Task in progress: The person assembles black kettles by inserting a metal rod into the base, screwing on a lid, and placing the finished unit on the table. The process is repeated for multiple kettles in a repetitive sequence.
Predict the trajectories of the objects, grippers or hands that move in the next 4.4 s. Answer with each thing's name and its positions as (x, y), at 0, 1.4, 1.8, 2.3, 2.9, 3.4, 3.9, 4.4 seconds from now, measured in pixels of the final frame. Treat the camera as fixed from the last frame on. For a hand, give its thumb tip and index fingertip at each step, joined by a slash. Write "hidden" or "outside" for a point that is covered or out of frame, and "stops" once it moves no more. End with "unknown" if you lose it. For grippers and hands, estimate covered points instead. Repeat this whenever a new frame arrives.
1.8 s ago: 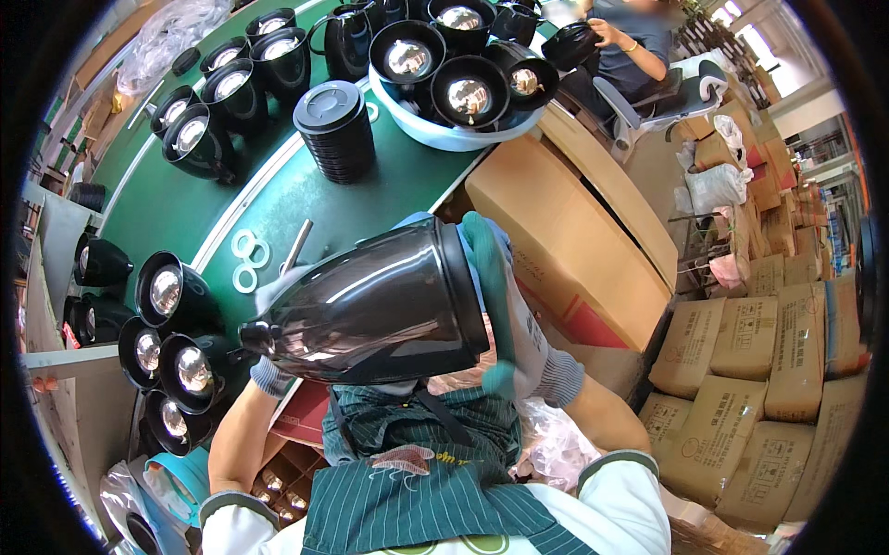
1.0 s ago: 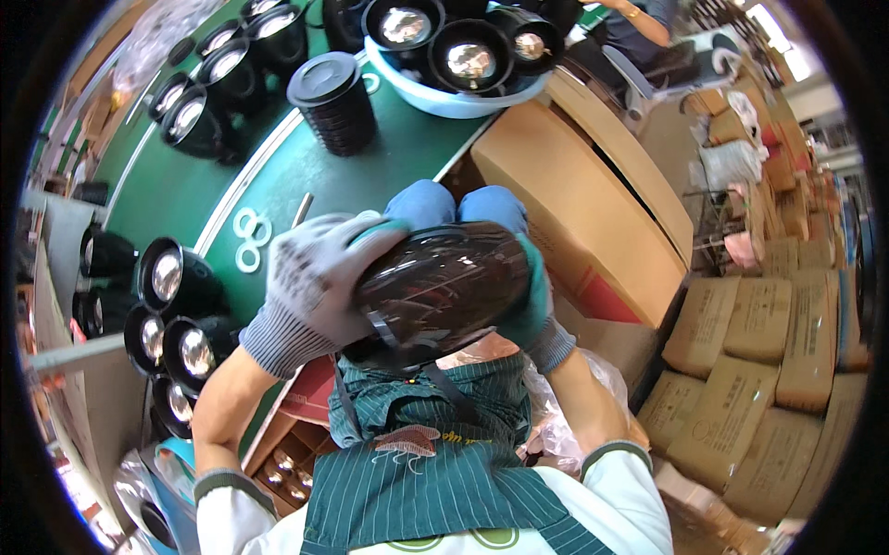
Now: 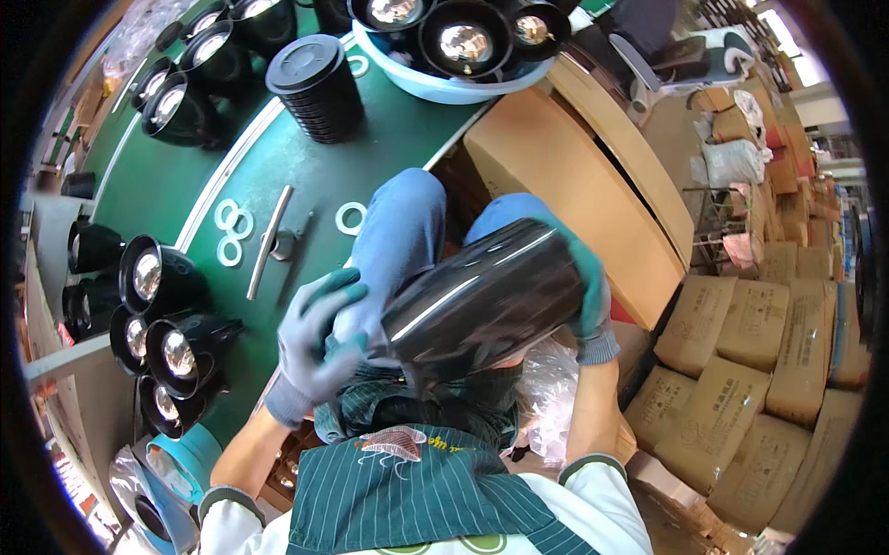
black kettle: (475, 302) (517, 320) (392, 330) (402, 328) (409, 345) (423, 360) stops
metal T-handle wrench: (274, 243) (274, 243) (269, 232) (385, 248) (351, 243) (439, 286) stops
round black screw-on base lid: hidden hidden (383, 311) (399, 310) (404, 320) (447, 322) (430, 328) (425, 324)
left hand: (372, 351)/(362, 291) (405, 420)/(408, 394) (287, 246)/(259, 224) (380, 295)/(370, 233) (348, 287)/(345, 239) (415, 303)/(441, 253) (411, 289)/(422, 262) (471, 230)/(477, 231)
right hand: (569, 256)/(543, 233) (603, 254)/(574, 228) (359, 307)/(385, 230) (457, 244)/(460, 207) (408, 392)/(460, 287) (544, 307)/(539, 250) (523, 247)/(491, 271) (461, 426)/(470, 408)

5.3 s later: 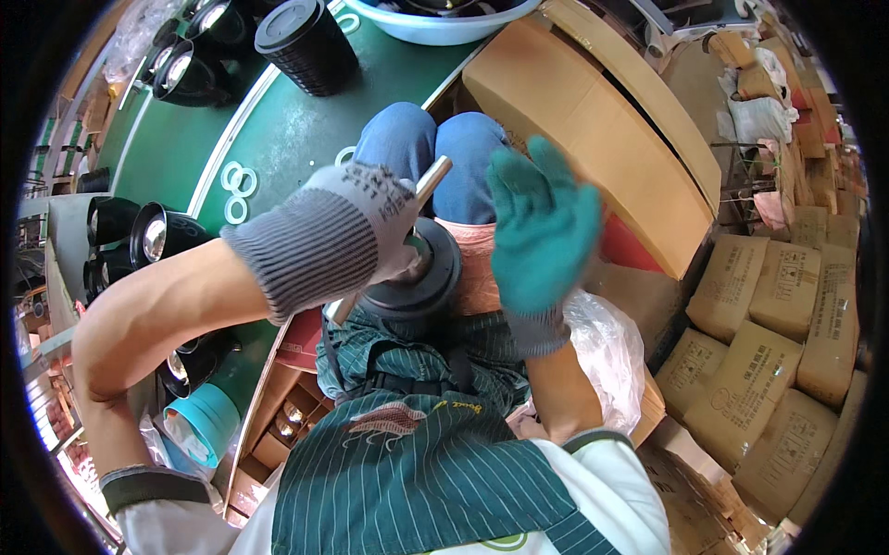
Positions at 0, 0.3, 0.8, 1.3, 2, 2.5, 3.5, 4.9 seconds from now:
black kettle: (414, 305) (414, 305) (414, 305) (412, 311) (110, 120) (151, 129) (145, 135) (145, 135)
black kettle: outside outside outside outside outside outside (218, 98) (272, 214)
metal T-handle wrench: (403, 236) (419, 194) (410, 250) (256, 200) stops
round black screw-on base lid: (414, 268) (440, 269) (399, 279) (400, 287) hidden hidden hidden hidden
round black screw-on base lid: (289, 24) (289, 24) (289, 24) (289, 24) (289, 24) (289, 24) (289, 24) (233, 53)
left hand: (409, 254)/(380, 214) (443, 245)/(393, 182) (396, 286)/(413, 214) (276, 210)/(246, 188) (118, 173)/(87, 176) (152, 97)/(131, 83) (113, 170)/(114, 123) (291, 262)/(302, 230)
right hand: (510, 197)/(469, 185) (436, 131)/(412, 141) (499, 214)/(479, 235) (411, 365)/(418, 274) (380, 75)/(336, 102) (449, 120)/(416, 142) (228, 125)/(156, 60) (244, 101)/(213, 34)

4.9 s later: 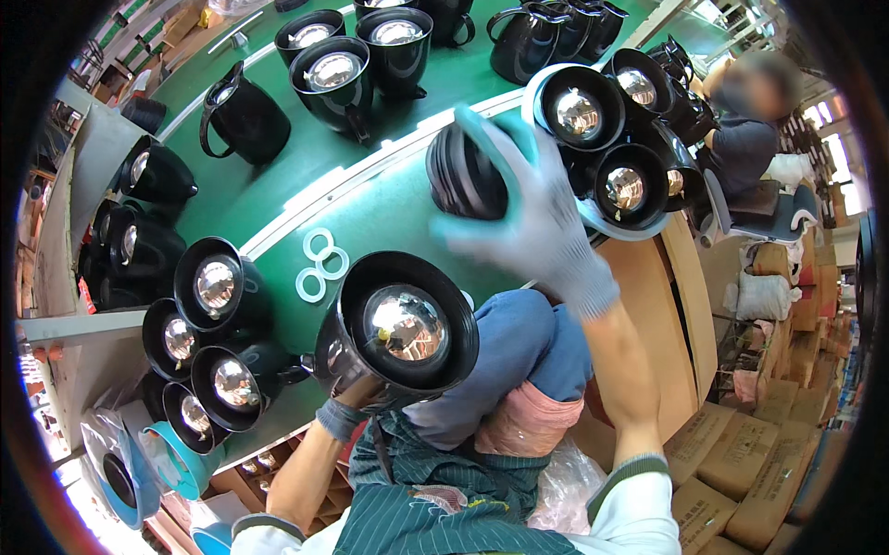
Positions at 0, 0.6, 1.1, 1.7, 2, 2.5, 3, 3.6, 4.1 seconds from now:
black kettle: (389, 333) (444, 427) (468, 435) (461, 414) (458, 410) (460, 400) (464, 418) (488, 407) (572, 455)
round black screw-on base lid: (469, 169) (533, 456) (578, 474) (587, 467) (573, 441) (583, 452) (588, 487) hidden hidden
left hand: (384, 380)/(403, 351) (450, 457)/(481, 429) (458, 461)/(481, 431) (415, 386)/(424, 362) (426, 409)/(436, 382) (416, 386)/(424, 360) (432, 404)/(440, 377) (474, 449)/(511, 412) (542, 541)/(619, 458)
right hand: (451, 237)/(463, 121) (517, 519)/(515, 488) (529, 537)/(566, 481) (539, 512)/(599, 419) (565, 471)/(570, 390) (570, 472)/(605, 398) (558, 531)/(628, 444) (600, 409)/(580, 374) (618, 412)/(605, 383)

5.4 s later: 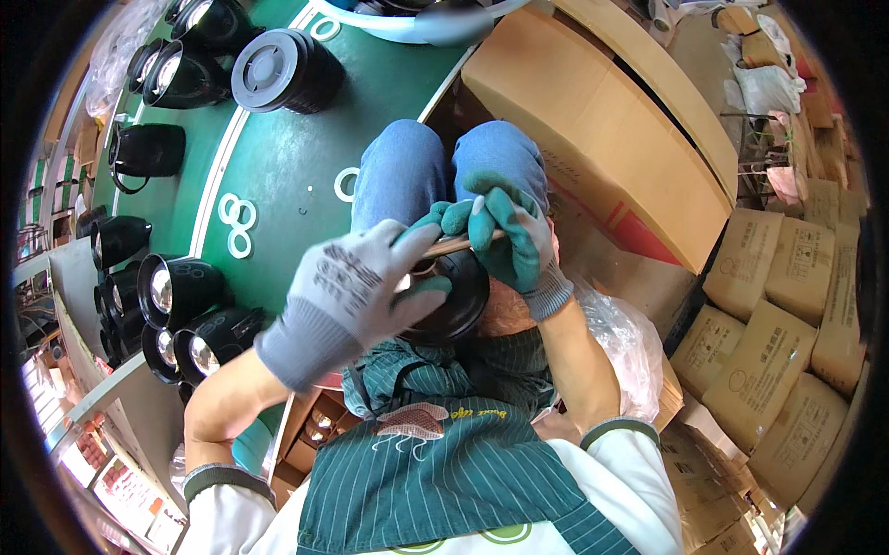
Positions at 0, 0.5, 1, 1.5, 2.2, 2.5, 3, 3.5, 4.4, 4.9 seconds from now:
black kettle: (442, 308) (442, 308) (442, 308) (442, 308) (442, 308) (442, 308) (442, 308) (443, 340) (191, 204) (170, 148)
metal T-handle wrench: (428, 257) (410, 266) (426, 263) (435, 254) (436, 291) (441, 304) (428, 331) (267, 213) (273, 216) (275, 217)
round black screw-on base lid: (442, 291) (425, 302) (420, 289) (432, 299) (447, 311) (440, 328) (420, 331) (433, 322) hidden hidden
left hand: (427, 298)/(428, 233) (416, 217)/(424, 208) (550, 224)/(548, 233) (455, 285)/(410, 245) (444, 315)/(387, 242) (449, 328)/(411, 261) (415, 338)/(474, 273) (299, 215)/(272, 201) (196, 290)/(143, 267) (170, 172)/(139, 148)
right hand: (503, 209)/(465, 190) (522, 283)/(502, 313) (422, 422)/(431, 390) (388, 441)/(342, 394) (476, 181)/(428, 173) (498, 180)/(507, 232) (546, 336)/(519, 367) (432, 396)/(447, 306) (335, 169)/(300, 172) (399, 161)/(374, 167)

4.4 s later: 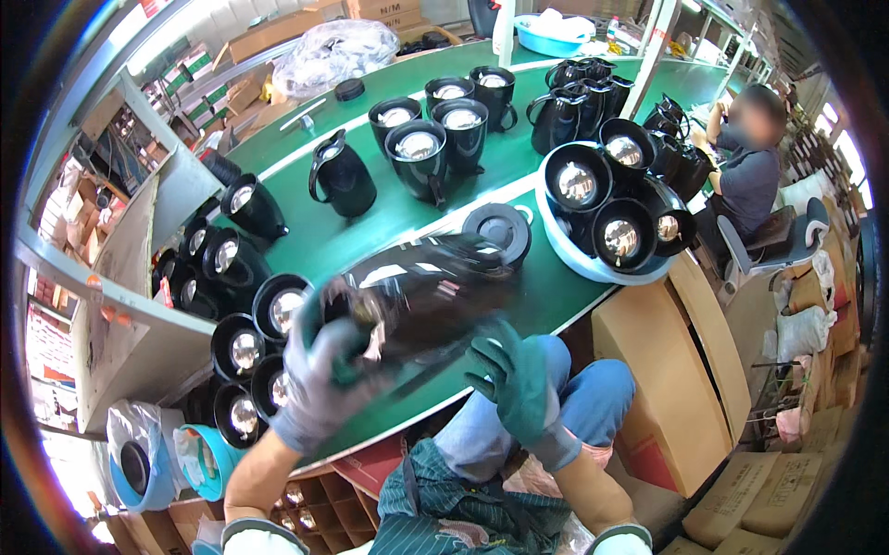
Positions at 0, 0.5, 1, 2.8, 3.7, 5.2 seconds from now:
black kettle: (414, 298) (358, 209) (365, 205) stops
black kettle: (492, 96) (492, 96) (493, 93) (406, 408) (459, 420) (491, 415)
round black screw-on base lid: (496, 232) (496, 232) (496, 232) (496, 232) (533, 428) (579, 429)
left hand: (385, 363)/(354, 310) (345, 227)/(334, 182) (486, 99)/(491, 83) (427, 413)/(435, 394) (431, 405)/(441, 395) (448, 391)/(454, 367)
right hand: (533, 352)/(491, 333) (557, 363)/(526, 354) (550, 387)/(515, 392) (476, 402)/(465, 359) (498, 501)/(530, 404) (561, 479)/(598, 400)

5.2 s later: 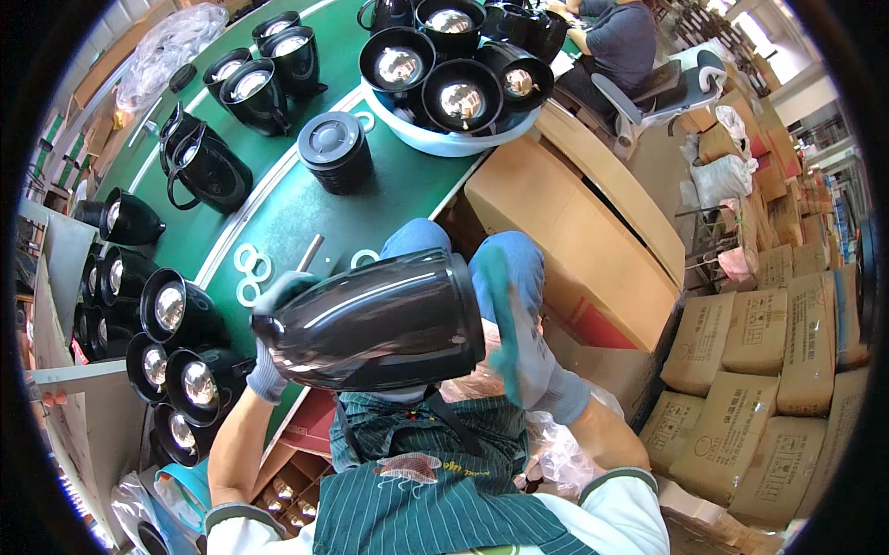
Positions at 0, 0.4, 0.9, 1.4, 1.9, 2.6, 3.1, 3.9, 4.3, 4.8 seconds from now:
black kettle: (372, 323) (384, 334) (383, 330) (487, 333) (443, 368) (439, 388) stops
metal T-handle wrench: (304, 264) (304, 264) (304, 264) (304, 264) (294, 274) (464, 316) (460, 320) (439, 345) (452, 308) (453, 341)
round black screw-on base lid: (469, 308) (474, 317) (505, 312) (476, 326) (458, 335) (481, 336) (444, 338) (454, 367) (472, 369) (449, 374)
left hand: (326, 314)/(323, 287) (323, 315)/(320, 289) (317, 322)/(304, 293) (419, 402)/(427, 349) (307, 283)/(284, 274) (450, 353)/(451, 303) (488, 266)/(497, 274) (449, 366)/(412, 340) (472, 350)/(434, 305) (434, 371)/(457, 306)
right hand: (470, 372)/(479, 268) (468, 362)/(449, 302) (513, 314)/(465, 253) (554, 306)/(512, 251) (459, 388)/(478, 289) (522, 285)/(485, 259) (475, 447)/(491, 431) (615, 297)/(577, 262) (503, 249)/(510, 259) (543, 338)/(523, 371)

